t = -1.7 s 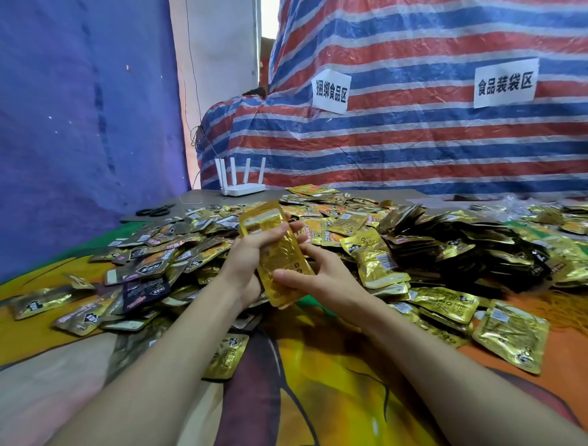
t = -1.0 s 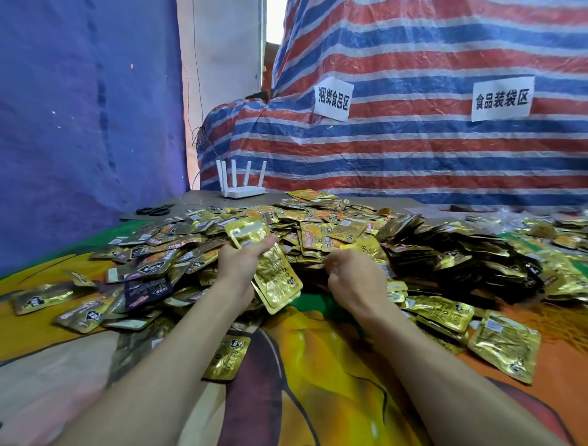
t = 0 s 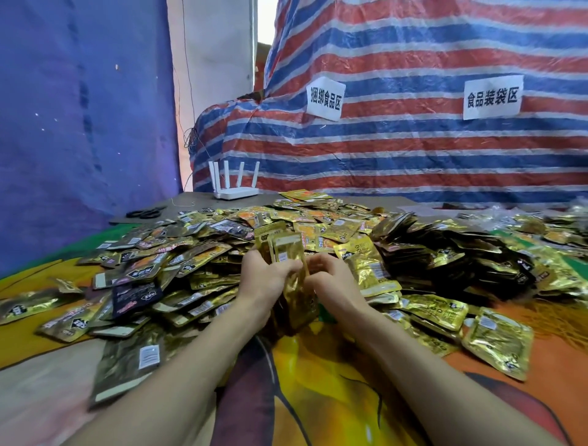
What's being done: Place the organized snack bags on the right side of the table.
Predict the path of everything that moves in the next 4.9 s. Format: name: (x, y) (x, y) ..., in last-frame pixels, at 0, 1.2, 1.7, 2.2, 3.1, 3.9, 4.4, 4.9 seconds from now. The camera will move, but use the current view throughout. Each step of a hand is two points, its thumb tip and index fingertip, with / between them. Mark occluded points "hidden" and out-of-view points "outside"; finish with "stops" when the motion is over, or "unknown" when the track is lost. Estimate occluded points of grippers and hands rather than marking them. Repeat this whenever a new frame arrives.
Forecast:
stack of gold snack bags: (288, 274) (305, 282) (301, 279) (297, 276) (277, 267) (277, 269) (287, 277) (281, 256)
thin yellow rubber band: hidden hidden hidden hidden hidden hidden (348, 246) (285, 262)
left hand: (301, 261)/(295, 251) (319, 289)/(324, 279) (318, 285)/(323, 268) (308, 281)/(314, 263) (288, 268)/(310, 246) (288, 268)/(310, 251) (294, 273)/(317, 259) (289, 243)/(292, 242)
right hand: (300, 281)/(295, 265) (457, 281)/(453, 284) (527, 317)/(523, 318) (467, 272)/(493, 284) (343, 255)/(353, 258) (341, 257)/(344, 259) (336, 247)/(326, 218) (276, 286)/(285, 244)

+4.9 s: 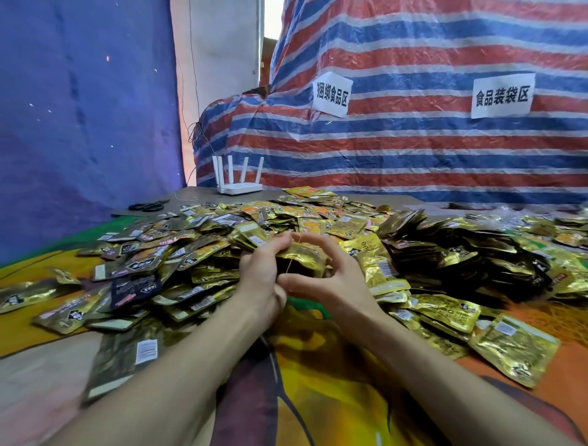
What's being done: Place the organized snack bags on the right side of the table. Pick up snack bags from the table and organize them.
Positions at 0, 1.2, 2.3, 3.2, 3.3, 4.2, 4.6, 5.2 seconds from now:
stack of gold snack bags: (287, 251) (369, 222) hidden hidden hidden hidden hidden hidden
stack of gold and orange snack bags: hidden hidden hidden (238, 265) (238, 262) (255, 234) (288, 241) (307, 272)
left hand: (295, 237)/(298, 236) (337, 252)/(337, 252) (299, 251)/(294, 235) (234, 293)/(234, 263) (234, 288)/(232, 267) (277, 218)/(272, 225) (306, 223)/(314, 244) (341, 289)/(335, 270)
right hand: (282, 282)/(291, 239) (366, 240)/(387, 213) (296, 267)/(296, 230) (304, 270)/(303, 258) (305, 262)/(304, 259) (363, 228)/(356, 213) (325, 239)/(320, 225) (334, 232)/(337, 228)

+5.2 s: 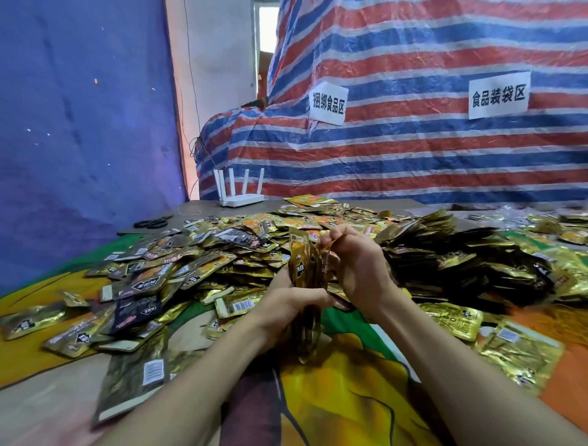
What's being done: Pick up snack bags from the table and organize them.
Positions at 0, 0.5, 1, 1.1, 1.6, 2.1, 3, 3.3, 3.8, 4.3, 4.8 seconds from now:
stack of gold and orange snack bags: (306, 287) (295, 276) (289, 283) (297, 287) (306, 302) (284, 284) (311, 287) (272, 265) (292, 284) (278, 295) (277, 301)
gold snack bag with orange print: hidden hidden hidden hidden hidden (348, 304) (332, 336) stops
left hand: (340, 303)/(334, 283) (313, 290)/(307, 252) (323, 275)/(305, 261) (327, 270)/(317, 269) (335, 289)/(311, 260) (303, 264)/(289, 258) (320, 309)/(311, 261) (294, 265)/(273, 202) (311, 302)/(288, 229) (289, 291)/(302, 278) (292, 290)/(314, 275)
right hand: (331, 246)/(334, 242) (321, 265)/(336, 257) (308, 259)/(316, 268) (310, 261)/(307, 267) (313, 260)/(302, 261) (335, 238)/(340, 250) (329, 243)/(328, 260) (304, 250)/(295, 260) (298, 272)/(285, 280) (306, 261)/(300, 276) (305, 263)/(300, 272)

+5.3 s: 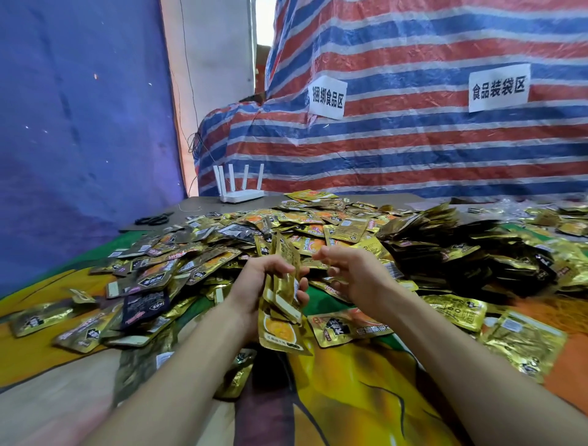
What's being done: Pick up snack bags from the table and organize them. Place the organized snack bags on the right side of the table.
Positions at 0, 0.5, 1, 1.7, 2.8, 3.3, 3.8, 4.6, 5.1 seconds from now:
stack of gold and orange snack bags: (282, 292) (266, 275) (273, 270) (283, 279) (270, 276) (270, 262) (269, 256) (277, 259) (291, 266)
thin yellow rubber band: hidden hidden hidden hidden hidden (277, 264) (292, 254) stops
left hand: (300, 273)/(315, 270) (260, 237)/(276, 247) (280, 240)/(291, 253) (289, 270)/(313, 247) (268, 255)/(278, 251) (269, 233)/(264, 241) (277, 237)/(259, 245) (274, 232)/(255, 246) (282, 242)/(305, 251)
right hand: (317, 254)/(310, 260) (291, 252)/(288, 268) (300, 242)/(296, 256) (326, 244)/(325, 254) (304, 259)/(306, 223) (261, 292)/(267, 241) (277, 283)/(277, 236) (271, 276)/(271, 224) (316, 251)/(274, 241)

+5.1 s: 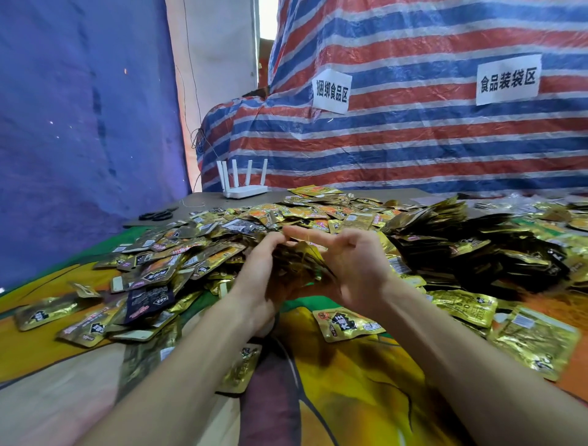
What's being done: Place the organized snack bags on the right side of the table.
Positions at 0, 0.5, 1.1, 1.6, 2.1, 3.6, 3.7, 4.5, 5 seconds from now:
stack of gold and orange snack bags: (296, 260) (302, 269) (294, 256) (416, 176) (435, 205) hidden hidden hidden hidden
stack of gold and black snack bags: hidden hidden hidden hidden hidden (222, 210) (228, 218) (258, 220) (330, 254)
thin yellow rubber band: (295, 248) (298, 247) (295, 264) hidden hidden hidden hidden hidden hidden
left hand: (286, 236)/(309, 246) (314, 255)/(287, 254) (306, 229)/(288, 227) (307, 246)/(308, 249) (315, 264)/(317, 265) (227, 207)/(225, 213) (237, 206)/(229, 210) (266, 224)/(262, 212) (341, 262)/(312, 243)
right hand: (321, 244)/(278, 235) (295, 269)/(280, 244) (289, 287)/(290, 257) (407, 195)/(423, 166) (420, 195)/(447, 206) (298, 216)/(297, 213) (311, 207)/(311, 202) (333, 242)/(336, 229) (332, 228)/(347, 218)

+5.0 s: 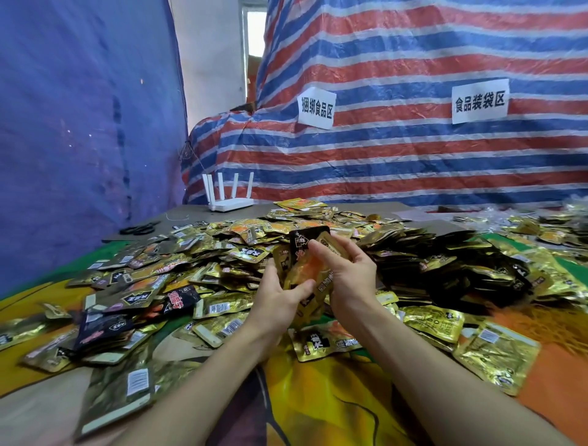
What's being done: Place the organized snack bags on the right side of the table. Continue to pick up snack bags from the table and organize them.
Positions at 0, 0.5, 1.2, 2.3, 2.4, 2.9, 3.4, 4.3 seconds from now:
stack of gold and black snack bags: (306, 271) (290, 267) (281, 280) (288, 287) (289, 286) (280, 290) (277, 288) (275, 294)
left hand: (317, 280)/(290, 260) (300, 292)/(298, 265) (298, 296)/(295, 270) (303, 301)/(308, 240) (302, 301)/(309, 239) (297, 299)/(295, 233) (288, 293)/(295, 277) (290, 295)/(290, 272)
right hand: (307, 246)/(322, 236) (298, 236)/(301, 225) (294, 253)/(268, 257) (530, 331)/(539, 327) (533, 326)/(541, 324) (508, 251)/(503, 259) (297, 256)/(296, 262) (298, 278)/(300, 284)

